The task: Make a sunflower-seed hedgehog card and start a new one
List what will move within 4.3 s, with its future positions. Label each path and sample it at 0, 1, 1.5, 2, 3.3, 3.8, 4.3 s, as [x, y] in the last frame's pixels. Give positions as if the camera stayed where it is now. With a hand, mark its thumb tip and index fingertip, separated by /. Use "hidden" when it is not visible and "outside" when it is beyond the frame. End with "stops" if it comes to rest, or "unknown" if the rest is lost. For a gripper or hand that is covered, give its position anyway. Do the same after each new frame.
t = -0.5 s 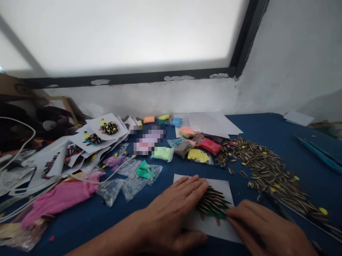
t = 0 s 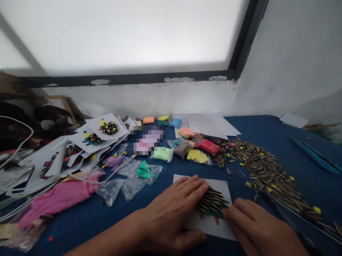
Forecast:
striped sunflower seed: [242, 174] [242, 174] [236, 197] [214, 216] hidden hidden hidden
right hand: [229, 217]/[228, 228] [241, 170]/[244, 177] [240, 196]/[237, 195] [227, 220]/[215, 222] [240, 213]/[231, 209] [261, 184]/[255, 189] [248, 179]/[248, 186]

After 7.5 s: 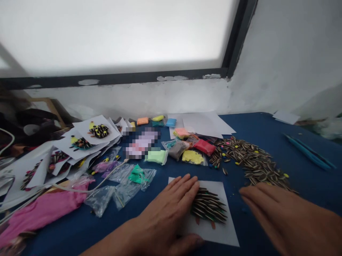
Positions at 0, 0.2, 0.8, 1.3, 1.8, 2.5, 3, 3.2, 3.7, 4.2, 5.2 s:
left hand: [202, 245]/[201, 185] [203, 245]/[203, 185] [199, 242]/[202, 184] [199, 241]/[203, 182] [171, 197]/[185, 173] [175, 195]/[188, 176] [178, 194]/[190, 179] [177, 197]/[190, 179] stops

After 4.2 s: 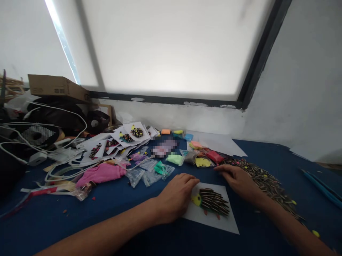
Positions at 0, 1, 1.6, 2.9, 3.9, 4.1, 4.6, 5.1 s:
left hand: [190, 192]/[200, 181] [189, 193]/[200, 182] [192, 190]/[200, 180] [193, 193]/[201, 182] [196, 194]/[200, 182] [196, 195]/[201, 182] [192, 188]/[199, 180] [194, 182]/[200, 178]

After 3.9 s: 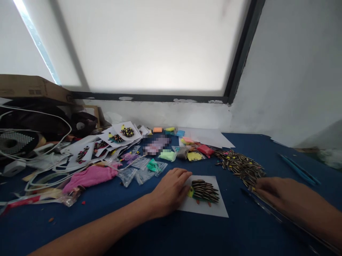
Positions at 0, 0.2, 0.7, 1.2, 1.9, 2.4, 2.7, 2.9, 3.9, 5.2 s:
bag of yellow clay: [195, 156] [195, 156] [195, 156] [195, 156] [196, 149] [207, 156] [213, 161] [212, 157] [198, 157] hidden
clear bag of green clay: [153, 166] [153, 166] [153, 166] [153, 166] [153, 166] [153, 166] [153, 166] [153, 166] [179, 157] [206, 159]
left hand: [188, 186]/[193, 174] [189, 186]/[193, 174] [185, 180]/[191, 172] [186, 175]/[192, 171] [193, 151]/[197, 151] [199, 156]/[203, 160] [196, 163]/[209, 159] [187, 149]/[198, 141] [189, 149]/[188, 149] [205, 159]/[207, 156]
right hand: [255, 190]/[260, 201] [241, 180]/[243, 187] [214, 163]/[213, 167] [215, 169]/[214, 173] [216, 170]/[216, 177] [218, 158]/[211, 163] [217, 155]/[217, 163] [218, 155]/[218, 161] [208, 158]/[206, 156] [210, 161]/[210, 163]

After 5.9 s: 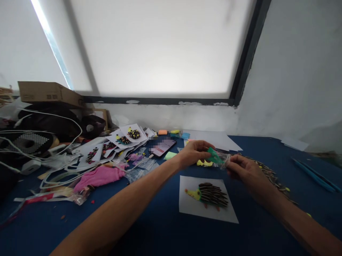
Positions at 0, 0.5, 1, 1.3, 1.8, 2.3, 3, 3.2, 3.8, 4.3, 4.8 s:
clear bag of green clay: [217, 157] [213, 161] [216, 158] [216, 159] [218, 160] [216, 159] [214, 163] [214, 164] [215, 161] [215, 159] [213, 162]
left hand: [213, 156]/[217, 150] [214, 154]/[211, 154] [214, 157]/[214, 152] [215, 163]/[218, 156] [214, 155]/[215, 156] [216, 163]/[219, 155] [214, 163]/[214, 162] [214, 166]/[214, 164] [216, 159]/[216, 160] [212, 160]/[214, 155] [215, 157]/[213, 156]
right hand: [221, 161]/[227, 165] [216, 167]/[221, 168] [222, 162]/[229, 162] [221, 163]/[227, 162] [224, 162]/[228, 164] [222, 160]/[221, 160] [219, 166]/[221, 169] [218, 166]/[216, 165] [220, 164]/[220, 166] [223, 162]/[221, 161] [219, 164]/[220, 167]

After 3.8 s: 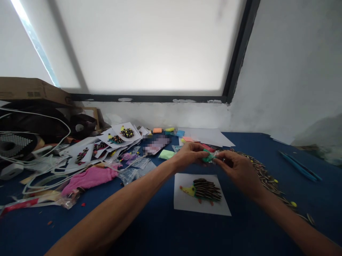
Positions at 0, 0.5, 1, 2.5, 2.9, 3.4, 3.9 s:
clear bag of green clay: [209, 156] [209, 154] [207, 157] [204, 154] [202, 164] [205, 167] [198, 161]
left hand: [210, 154]/[210, 155] [206, 155]/[208, 150] [209, 152]/[207, 152] [206, 155]/[206, 151] [215, 154]/[218, 152] [219, 158]/[218, 159] [211, 150]/[210, 151]
right hand: [214, 159]/[214, 161] [217, 157]/[214, 156] [213, 159]/[214, 162] [214, 156]/[214, 159] [213, 153]/[219, 153] [212, 155]/[214, 157] [218, 155]/[218, 161]

